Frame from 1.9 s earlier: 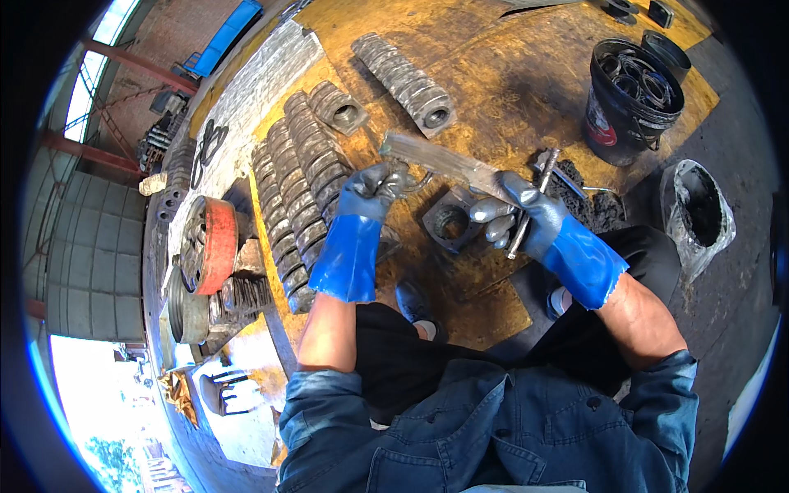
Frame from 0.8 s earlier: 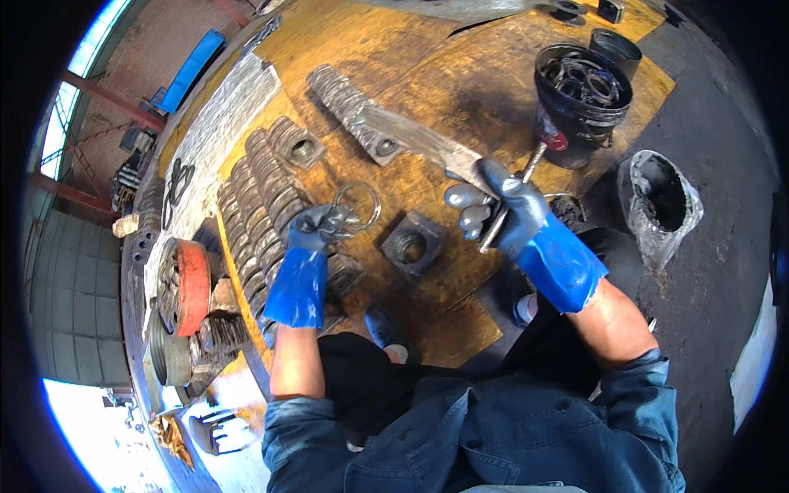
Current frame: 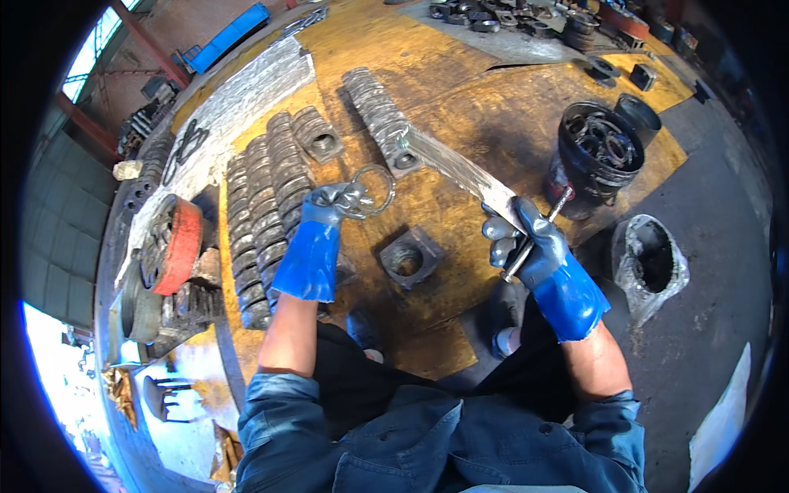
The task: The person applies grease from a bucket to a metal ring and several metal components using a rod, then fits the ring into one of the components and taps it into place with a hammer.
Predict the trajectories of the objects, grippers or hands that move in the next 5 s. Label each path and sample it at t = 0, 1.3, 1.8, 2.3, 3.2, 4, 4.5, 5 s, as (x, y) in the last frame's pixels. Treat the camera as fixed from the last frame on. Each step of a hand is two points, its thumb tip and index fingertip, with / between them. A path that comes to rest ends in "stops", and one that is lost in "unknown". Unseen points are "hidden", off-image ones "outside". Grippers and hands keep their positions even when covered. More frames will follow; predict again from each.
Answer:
metal ring: (370, 190) (362, 200) (378, 193) (341, 168) (364, 187) (331, 160) (362, 169) (361, 188)
flat metal scraper with T-handle rod: (475, 182) (628, 302) (650, 324) (660, 236) (390, 197) (394, 213) (395, 213) (419, 198)
left hand: (353, 191)/(355, 187) (332, 199)/(337, 196) (337, 195)/(351, 191) (328, 184)/(338, 179) (363, 183)/(390, 187) (321, 176)/(320, 171) (347, 177)/(349, 178) (345, 190)/(340, 186)
right hand: (530, 202)/(492, 199) (623, 320)/(625, 308) (654, 331)/(646, 321) (661, 259)/(648, 240) (411, 207)/(391, 213) (416, 238)/(404, 224) (421, 239)/(415, 224) (448, 229)/(431, 200)

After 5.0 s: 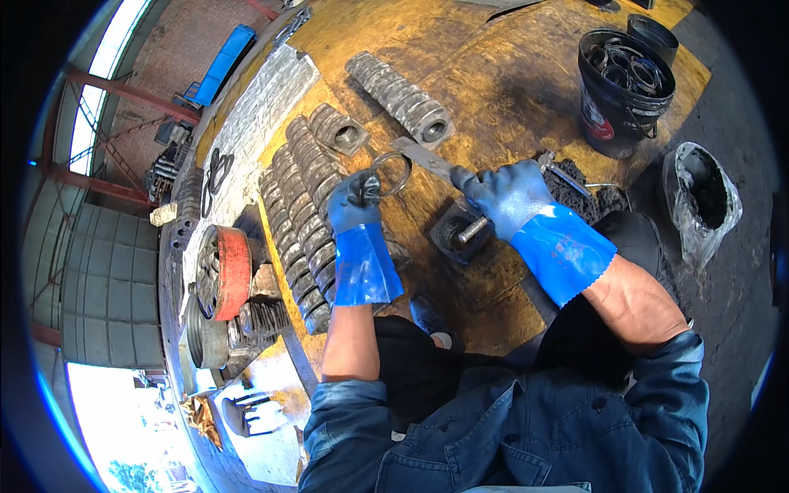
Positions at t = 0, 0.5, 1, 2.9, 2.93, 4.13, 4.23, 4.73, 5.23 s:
metal ring: (388, 174) (370, 166) (380, 170) (376, 182) (380, 184) (396, 190) (394, 189) (382, 180) (385, 166)
flat metal scraper with T-handle rod: (449, 173) (464, 151) (449, 168) (455, 186) (457, 187) (467, 185) (467, 185) (462, 187) (471, 183)
left hand: (372, 180)/(366, 177) (354, 174)/(362, 176) (360, 177)/(363, 178) (359, 188)/(356, 183) (359, 190)/(356, 184) (378, 200)/(373, 189) (377, 199)/(372, 189) (365, 191)/(363, 185) (377, 183)/(370, 177)
right hand: (488, 199)/(462, 171) (488, 169)/(473, 164) (488, 197)/(465, 170) (511, 207)/(483, 187) (512, 210)/(481, 189) (507, 205)/(489, 187) (506, 204)/(490, 188) (492, 198)/(480, 201) (497, 194)/(499, 207)

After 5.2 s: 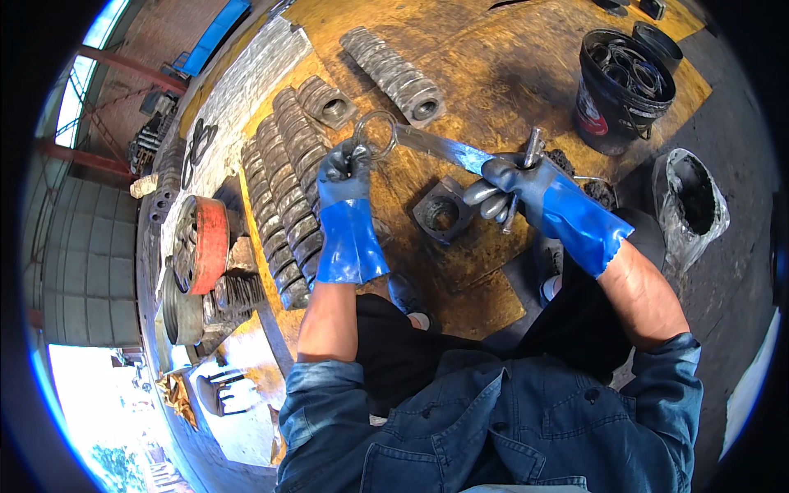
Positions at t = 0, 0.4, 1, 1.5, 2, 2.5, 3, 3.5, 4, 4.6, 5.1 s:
metal ring: (375, 136) (377, 131) (367, 132) (387, 140) (382, 168) (387, 167) (377, 143) (389, 156) (396, 153) (356, 132) (378, 137)
flat metal scraper with T-handle rod: (466, 157) (469, 155) (457, 162) (476, 155) (446, 182) (447, 187) (474, 139) (464, 152) (465, 156) (464, 152) (475, 148)
left hand: (364, 153)/(358, 146) (362, 150)/(358, 138) (354, 151)/(347, 140) (366, 159)/(360, 144) (375, 176)/(370, 161) (372, 177)/(367, 162) (355, 153)/(355, 146) (373, 164)/(372, 157) (374, 160)/(371, 151) (341, 143)/(344, 139) (354, 155)/(351, 145)
right hand: (492, 170)/(493, 183) (500, 151)/(481, 165) (502, 148)/(474, 171) (508, 146)/(500, 165) (490, 204)/(469, 178) (501, 209)/(468, 189) (509, 147)/(490, 153) (501, 161)/(486, 165) (503, 161)/(484, 170) (509, 144)/(486, 160) (516, 140)/(493, 153)

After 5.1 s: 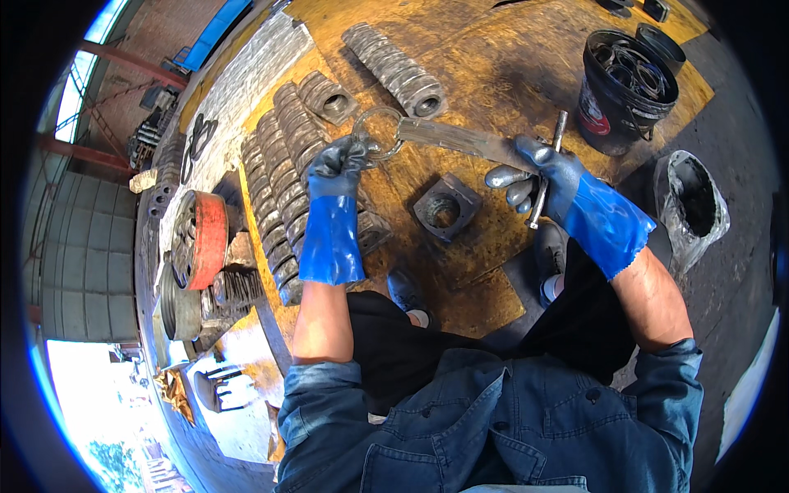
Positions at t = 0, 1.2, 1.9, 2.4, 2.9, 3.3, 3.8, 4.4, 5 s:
metal ring: (378, 132) (375, 133) (382, 140) (380, 134) (379, 133) (399, 135) (415, 122) (516, 53) (651, 75)
flat metal scraper with T-handle rod: (478, 144) (458, 167) (470, 129) (471, 151) (472, 149) (466, 151) (480, 144) (567, 78) (675, 97)
left hand: (355, 150)/(351, 140) (354, 151)/(349, 143) (363, 154)/(362, 145) (352, 147)/(352, 140) (364, 148)/(357, 137) (389, 153)/(378, 142) (405, 147)/(394, 133) (398, 163)/(385, 148) (395, 171)/(386, 158)
right hand: (520, 137)/(496, 150) (494, 165)/(481, 186) (503, 158)/(493, 143) (512, 155)/(495, 172) (517, 143)/(494, 160) (508, 153)/(490, 163) (511, 150)/(490, 155) (585, 98)/(595, 105) (685, 104)/(672, 105)

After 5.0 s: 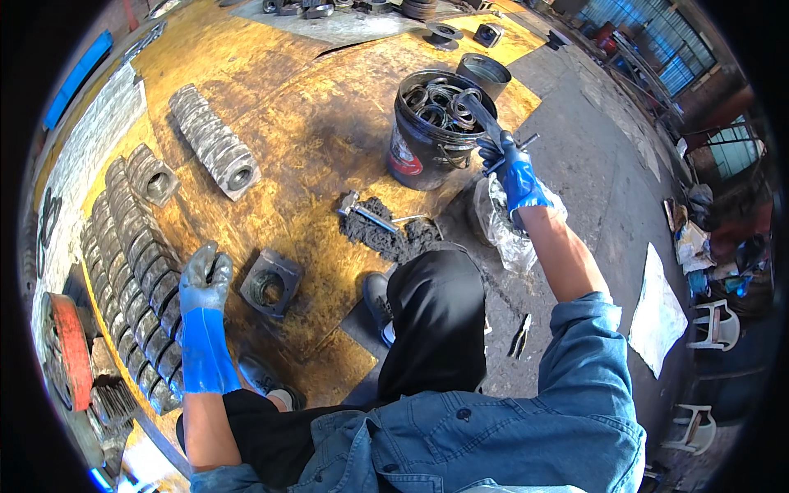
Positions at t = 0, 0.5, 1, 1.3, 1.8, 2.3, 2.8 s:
flat metal scraper with T-handle rod: (491, 124) (492, 132) (438, 104) (301, 236) (297, 278) (301, 287) (298, 289)
left hand: (213, 263)/(203, 250) (221, 262)/(209, 247) (196, 247)/(180, 237) (177, 250)/(162, 239) (175, 263)/(159, 253) (242, 296)/(227, 291) (279, 296)/(286, 297)
right hand: (501, 129)/(487, 133) (508, 143)/(493, 145) (468, 125)/(444, 123) (325, 226)/(323, 228) (314, 282)/(310, 274) (330, 298)/(319, 290) (333, 304)/(319, 295)

